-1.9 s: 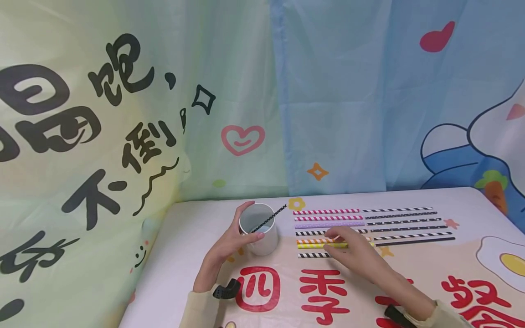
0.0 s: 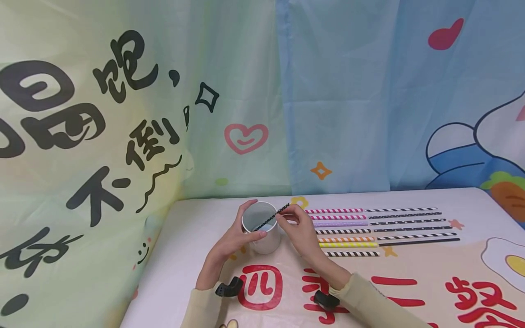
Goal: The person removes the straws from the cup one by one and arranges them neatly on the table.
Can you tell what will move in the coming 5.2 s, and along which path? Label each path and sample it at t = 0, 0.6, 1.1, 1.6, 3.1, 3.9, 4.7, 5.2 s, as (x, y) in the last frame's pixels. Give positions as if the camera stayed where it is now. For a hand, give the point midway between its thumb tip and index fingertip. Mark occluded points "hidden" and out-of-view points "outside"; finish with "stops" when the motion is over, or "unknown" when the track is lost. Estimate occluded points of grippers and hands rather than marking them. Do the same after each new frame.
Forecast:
black patterned paper straw: (272, 218) (274, 216) (279, 217) (285, 216) (342, 220) (369, 233) (401, 242) (422, 255)
right hand: (284, 212) (285, 211) (294, 210) (305, 208) (350, 210) (374, 221) (395, 247) (399, 257)

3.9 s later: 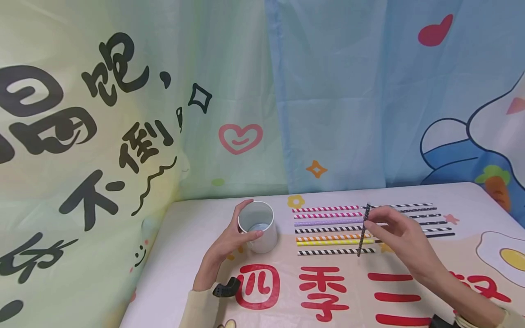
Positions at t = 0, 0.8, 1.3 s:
black patterned paper straw: (363, 231) (396, 238) (417, 250)
right hand: (368, 219) (390, 243) (394, 253)

